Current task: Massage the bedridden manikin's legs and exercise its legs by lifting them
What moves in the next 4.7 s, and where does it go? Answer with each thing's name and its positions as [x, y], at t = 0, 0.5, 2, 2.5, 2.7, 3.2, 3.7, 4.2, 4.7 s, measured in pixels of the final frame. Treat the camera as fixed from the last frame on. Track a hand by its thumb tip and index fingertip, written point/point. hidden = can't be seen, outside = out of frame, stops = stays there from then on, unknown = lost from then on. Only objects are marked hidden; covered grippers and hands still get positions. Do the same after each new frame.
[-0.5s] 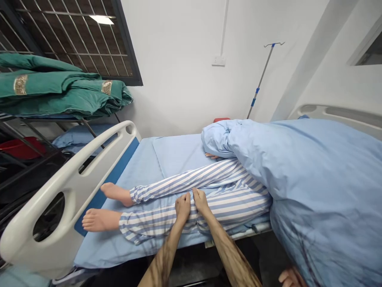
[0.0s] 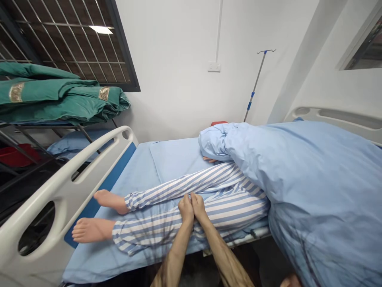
left hand: [185, 193]/[188, 203] [188, 195]/[192, 205] [201, 197]/[204, 207] [201, 197]/[204, 207] [202, 197]/[205, 206] [205, 196]/[205, 207] [211, 195]/[212, 206] stops
right hand: [191, 193]/[191, 204] [189, 192]/[191, 203] [204, 193]/[204, 204] [204, 188]/[206, 199] [204, 192]/[205, 202] [208, 195]/[208, 205] [214, 191]/[214, 202] [211, 185]/[214, 196] [211, 194]/[211, 203]

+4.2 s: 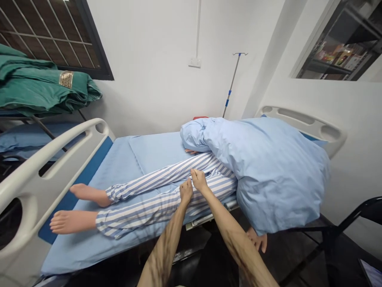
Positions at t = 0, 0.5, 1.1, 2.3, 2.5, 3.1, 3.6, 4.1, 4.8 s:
left hand: [189, 179]/[192, 188] [190, 180]/[192, 187] [192, 174]/[195, 183] [193, 175]/[196, 185] [194, 175]/[197, 185] [199, 177]/[203, 184] [198, 176]/[201, 185] [200, 176]/[202, 185] [204, 170]/[207, 178]
right hand: [191, 169]/[193, 178] [192, 179]/[192, 186] [197, 174]/[197, 182] [195, 177]/[195, 184] [197, 174]/[198, 182] [203, 171]/[204, 179] [201, 164]/[204, 173] [206, 170]/[208, 178] [208, 169]/[209, 177]

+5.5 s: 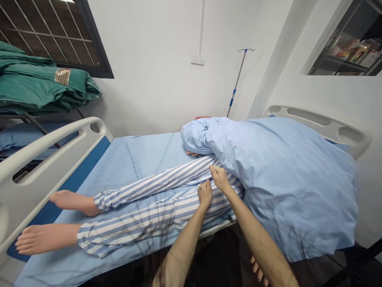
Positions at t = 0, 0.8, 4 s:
left hand: [206, 181]/[210, 191] [210, 177]/[213, 188] [215, 179]/[219, 187]
right hand: [209, 168]/[213, 177] [215, 176]/[216, 185] [220, 172]/[223, 181]

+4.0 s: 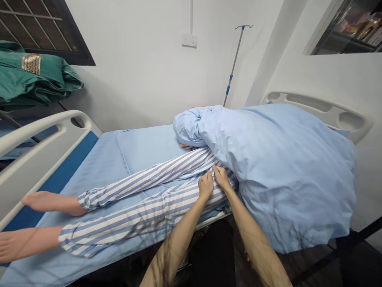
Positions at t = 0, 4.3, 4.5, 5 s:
left hand: [208, 172]/[213, 179] [100, 179]/[107, 184] unknown
right hand: [213, 164]/[216, 173] [220, 171]/[221, 181] unknown

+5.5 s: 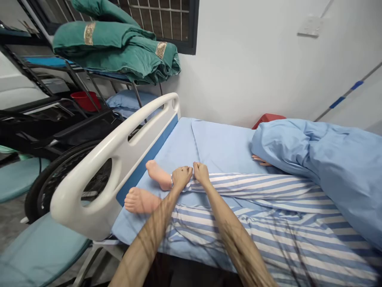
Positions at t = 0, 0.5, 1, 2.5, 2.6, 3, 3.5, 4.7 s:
left hand: [189, 168]/[189, 174] [193, 158]/[198, 164] [195, 163]/[198, 168] [214, 164]/[215, 169] [214, 164]/[215, 168] [214, 164]/[216, 170] [218, 165]/[218, 172] [242, 163]/[238, 170]
right hand: [195, 163]/[195, 172] [201, 160]/[200, 168] [200, 159]/[200, 167] [219, 160]/[219, 169] [219, 161]/[219, 169] [241, 145]/[244, 155] [240, 163]/[242, 172] [253, 155]/[254, 164]

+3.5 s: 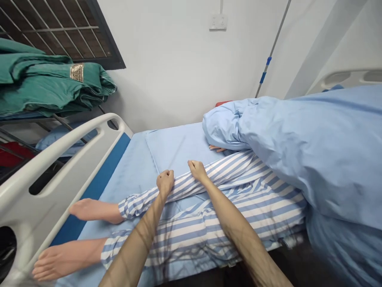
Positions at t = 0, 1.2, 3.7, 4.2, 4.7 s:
left hand: [169, 172]/[169, 179] [191, 161]/[193, 168] [192, 153]/[195, 163] unknown
right hand: [188, 161]/[192, 169] [195, 149]/[198, 158] unknown

